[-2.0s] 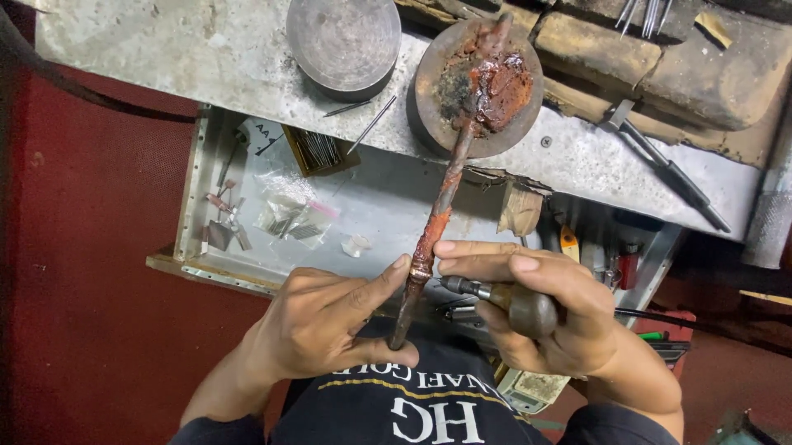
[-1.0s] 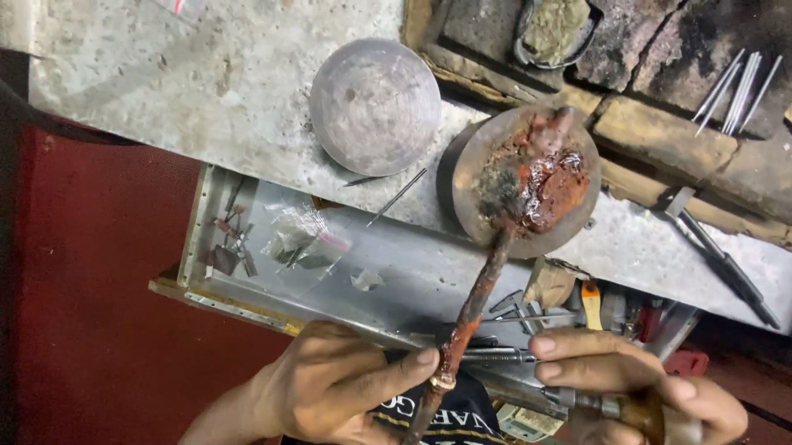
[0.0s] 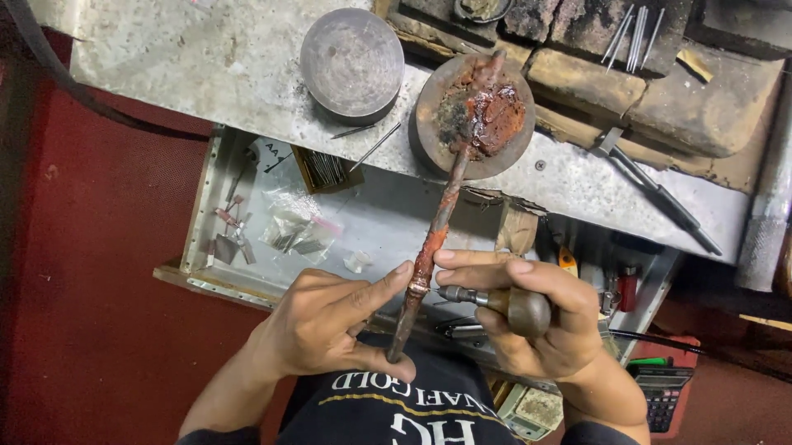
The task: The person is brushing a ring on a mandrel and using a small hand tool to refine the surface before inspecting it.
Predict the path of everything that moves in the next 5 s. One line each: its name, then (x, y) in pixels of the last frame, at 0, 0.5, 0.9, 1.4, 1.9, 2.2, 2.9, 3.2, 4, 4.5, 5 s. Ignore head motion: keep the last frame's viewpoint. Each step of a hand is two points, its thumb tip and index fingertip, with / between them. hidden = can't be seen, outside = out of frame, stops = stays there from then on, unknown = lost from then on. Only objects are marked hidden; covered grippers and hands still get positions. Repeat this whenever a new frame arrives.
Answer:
graver with round wooden handle: (505, 305) (491, 301) (506, 310) (456, 307) (639, 295) (633, 170) stops
paintbrush with orange-tipped handle: (567, 261) (567, 261) (567, 261) (567, 261) (567, 261) (567, 261) (584, 317) (614, 382) (498, 379) (544, 328) (579, 304)
left hand: (413, 380)/(402, 270) (416, 377)/(404, 269) (416, 378)/(402, 269) (417, 377)/(403, 270) (424, 375)/(406, 272) (422, 375)/(404, 272) (424, 376)/(402, 274) (426, 376)/(403, 275) (423, 378)/(401, 276) (412, 384)/(398, 280) outside
right hand: (494, 313)/(513, 270) (491, 304)/(471, 264) (489, 312)/(513, 271) (458, 323)/(472, 293) (602, 271)/(681, 254) (639, 184)/(675, 167) (568, 341)/(574, 330) (601, 396)/(603, 344) (506, 378)/(508, 327) (508, 324)/(503, 314) (566, 326)/(589, 306)

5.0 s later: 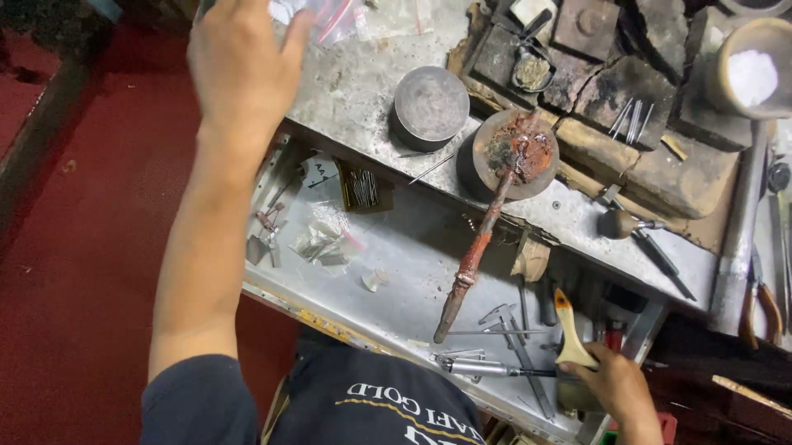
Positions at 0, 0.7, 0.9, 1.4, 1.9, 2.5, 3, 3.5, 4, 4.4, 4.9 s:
small clear zip bag with red strip: (290, 12) (365, 35) (380, 56) (405, 59) (409, 69) (397, 60) (380, 85) (387, 86) (378, 90) (340, 51) (351, 50)
left hand: (302, 16)/outside (376, 57)/(367, 7) (386, 76)/(383, 24) (381, 66)/(402, 67) (384, 53)/(402, 69) (383, 44)/(411, 33) (403, 119)/(404, 40) (409, 109)/(411, 58) (405, 111)/(407, 52) (380, 84)/(366, 25) (384, 90)/(349, 11)
right hand: (561, 369)/(581, 353) (460, 118)/(467, 97) (392, 81)/(407, 49) (418, 83)/(432, 61) (419, 101)/(427, 88) (418, 97)/(408, 65) (386, 87)/(443, 100) (426, 83)/(393, 70) (408, 71)/(405, 66) (424, 81)/(436, 73) (452, 107)/(446, 96)

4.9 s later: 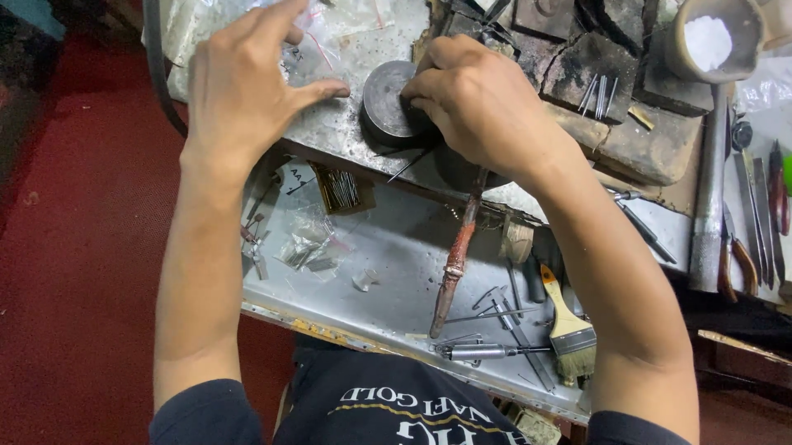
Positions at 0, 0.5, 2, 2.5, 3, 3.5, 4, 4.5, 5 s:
small steel hammer with black handle: (637, 225) (637, 225) (631, 211) (636, 214) (695, 239) (691, 230) (687, 219) (683, 210) (680, 210)
thin steel punch: hidden hidden (417, 105) (518, 35) (458, 60) (397, 85) (400, 80) stops
left hand: (349, 90)/(301, 12) (302, 139)/(323, 132) (429, 107)/(433, 99) (518, 37)/(517, 28) (454, 32)/(453, 36) (397, 90)/(400, 79) (405, 86)/(406, 77) stops
right hand: (419, 101)/(412, 91) (427, 95)/(416, 88) (642, 235)/(659, 220) (651, 235)/(670, 228) (717, 266)/(731, 255) unknown

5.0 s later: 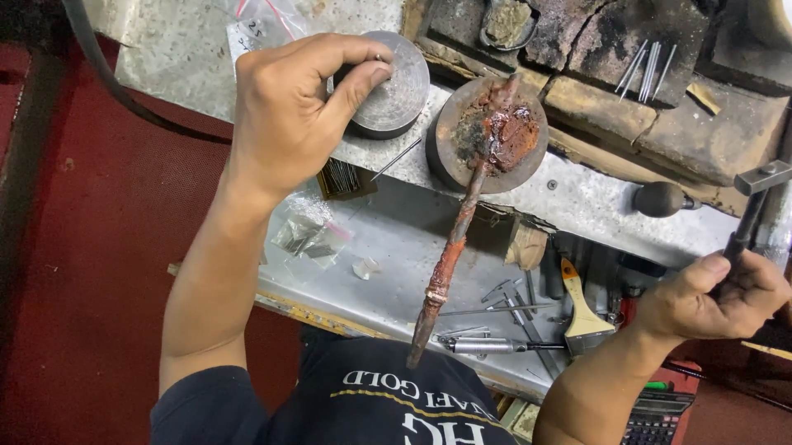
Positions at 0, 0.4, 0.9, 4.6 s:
small steel hammer with black handle: (747, 220) (747, 218) (746, 218) (719, 278)
thin steel punch: (379, 58) (377, 58) (376, 60) (478, 322)
left hand: (387, 67)/(385, 53) (387, 66)/(385, 53) (383, 66)/(385, 58) (431, 286)/(446, 316)
right hand: (724, 263)/(738, 257) (725, 261)/(737, 257) (725, 262)/(739, 256) (700, 302)/(702, 278)

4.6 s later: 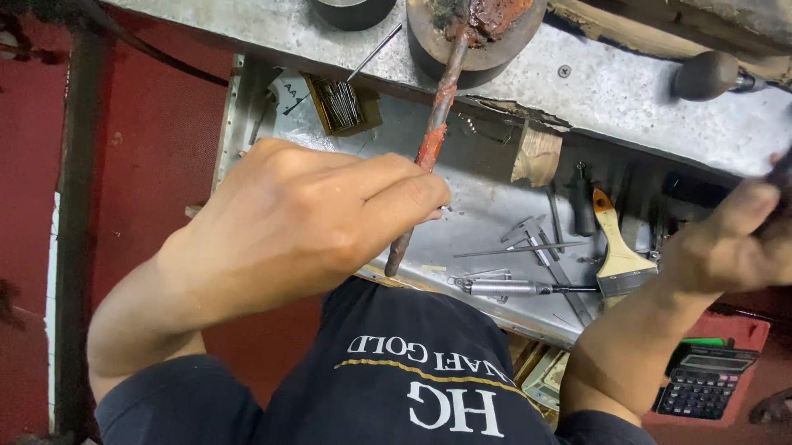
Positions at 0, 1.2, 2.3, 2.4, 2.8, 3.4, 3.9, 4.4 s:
small steel hammer with black handle: (780, 171) (532, 237) (517, 237) (537, 240) (594, 228) (624, 204) (618, 202) (541, 263)
thin steel punch: (443, 209) (442, 206) (439, 210) (436, 204) (414, 187) (415, 183) (429, 190) hidden
left hand: (387, 170)/(405, 202) (390, 168)/(403, 204) (394, 164)/(408, 196) (404, 177)/(412, 196) (412, 193)/(413, 185) (414, 188)/(420, 179) (428, 177)/(419, 176) (418, 165)/(395, 200)
right hand: (751, 202)/(758, 178) (564, 263)/(581, 226) (560, 266)/(574, 232) (573, 268)/(589, 232) (613, 260)/(633, 225) (633, 234)/(650, 208) (628, 230)/(647, 207) (581, 274)/(595, 243)

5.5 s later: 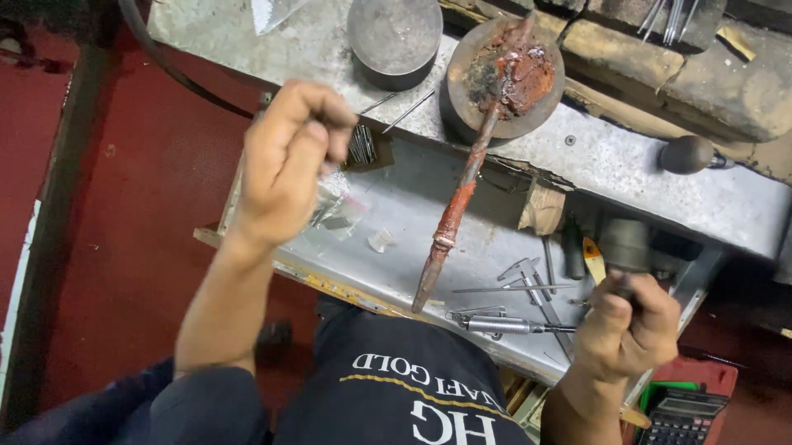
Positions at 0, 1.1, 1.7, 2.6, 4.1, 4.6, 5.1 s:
small steel hammer with black handle: (626, 262) (588, 299) (624, 295) (656, 293) (621, 303) (601, 303) (555, 315)
thin steel punch: hidden (352, 212) (408, 283) (445, 257) (480, 243) (484, 254) (487, 275)
left hand: (330, 131)/(353, 118) (347, 212)/(367, 210) (429, 279)/(438, 259) (464, 253)/(466, 242) (472, 235)/(464, 241) (475, 227)/(456, 250) (477, 215)/(453, 255)
right hand: (619, 296)/(627, 284) (501, 299)/(491, 284) (564, 285)/(556, 278) (592, 279)/(586, 273) (578, 286)/(571, 281) (596, 307)/(590, 294) (583, 338)/(588, 300)

